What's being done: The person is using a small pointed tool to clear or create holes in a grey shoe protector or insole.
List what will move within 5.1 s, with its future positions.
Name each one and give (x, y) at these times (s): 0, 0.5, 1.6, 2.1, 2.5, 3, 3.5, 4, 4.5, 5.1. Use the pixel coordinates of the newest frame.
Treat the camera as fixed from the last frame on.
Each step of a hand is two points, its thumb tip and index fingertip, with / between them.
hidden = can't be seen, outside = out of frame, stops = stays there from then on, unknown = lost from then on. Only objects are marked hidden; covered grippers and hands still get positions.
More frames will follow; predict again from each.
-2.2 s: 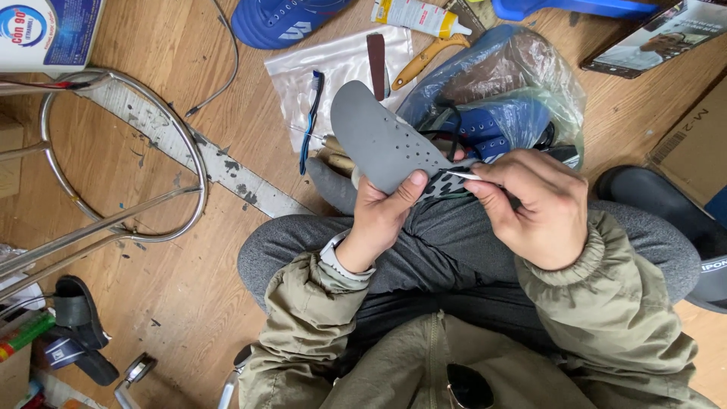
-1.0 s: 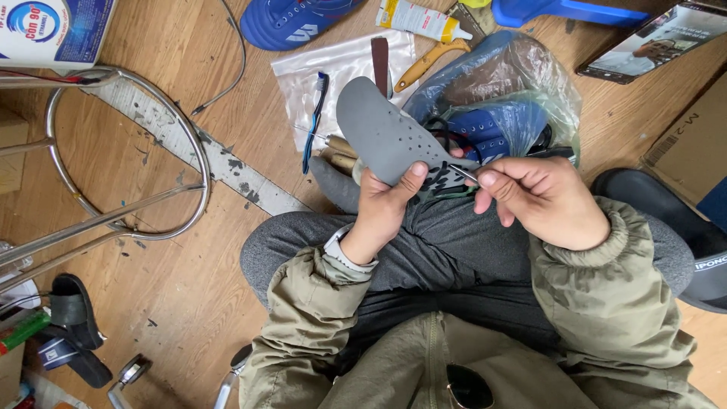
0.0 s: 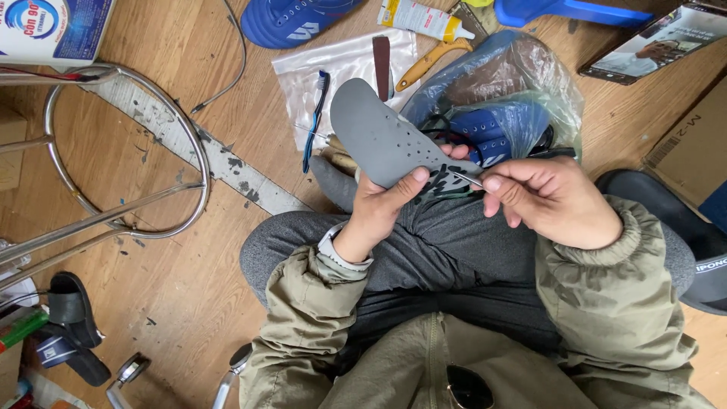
small pointed metal tool: (473, 181) (466, 178) (466, 179) (467, 174) (464, 174) (467, 174) (462, 170) (464, 168) (462, 169) (462, 174)
left hand: (424, 175)/(433, 148) (432, 179)/(441, 152) (423, 171)/(431, 139) (424, 169)/(432, 139) (430, 174)/(438, 145) (425, 171)/(435, 145) (421, 160)/(427, 132) (424, 162)/(431, 134) (432, 169)/(441, 148) (439, 163)/(441, 140)
right hand: (492, 188)/(478, 189) (486, 184)/(475, 189) (480, 188)/(479, 175) (484, 182)/(478, 178) (479, 182)/(476, 176) (474, 180)/(479, 175) (473, 175)/(471, 169) (480, 174)/(476, 167) (479, 174)/(478, 169) (468, 174)/(472, 180)

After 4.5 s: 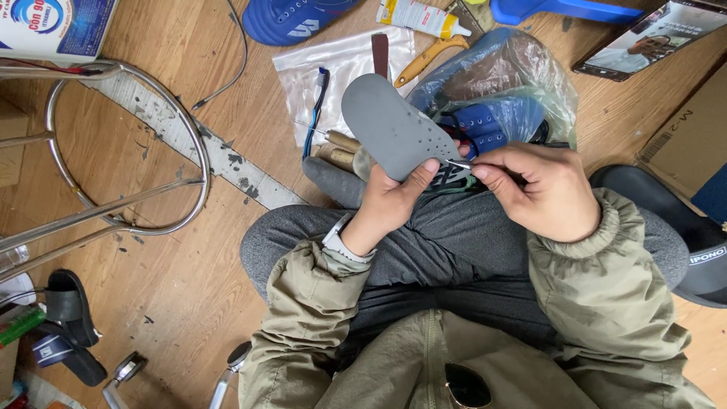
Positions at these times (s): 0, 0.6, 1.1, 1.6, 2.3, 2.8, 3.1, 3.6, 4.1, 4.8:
grey perforated shoe protector: (403, 136) (404, 135) (424, 144) (429, 163) (435, 154) stops
small pointed metal tool: (465, 165) (465, 170) (463, 180) (461, 178) (452, 160) (452, 157) (448, 155) (454, 159) (448, 156) (448, 156)
left hand: (435, 165)/(444, 145) (442, 159)/(444, 136) (434, 176)/(443, 129) (427, 182)/(436, 166) (423, 158)/(430, 135) (428, 167)/(433, 139) stops
right hand: (481, 170)/(480, 165) (471, 170)/(474, 176) (483, 184)/(474, 177) (498, 182)/(471, 164) (454, 163)/(455, 156) (450, 160)/(455, 152) (452, 160)/(454, 151) (454, 162)/(453, 157) (458, 162)/(453, 156) (459, 159)/(448, 160)

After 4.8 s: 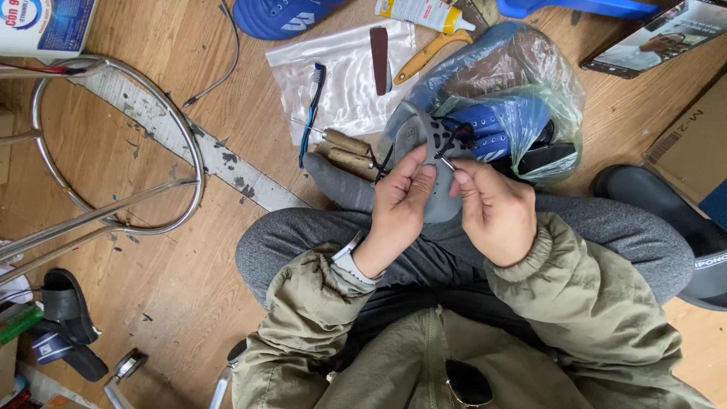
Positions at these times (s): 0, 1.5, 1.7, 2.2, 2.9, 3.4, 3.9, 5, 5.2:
left hand: (431, 171)/(433, 144) (432, 170)/(436, 142) (431, 170)/(433, 142) (432, 171)/(433, 144) (427, 165)/(428, 138) (421, 161)/(422, 134) (422, 163)/(423, 136) (426, 165)/(426, 136) (429, 167)/(430, 137)

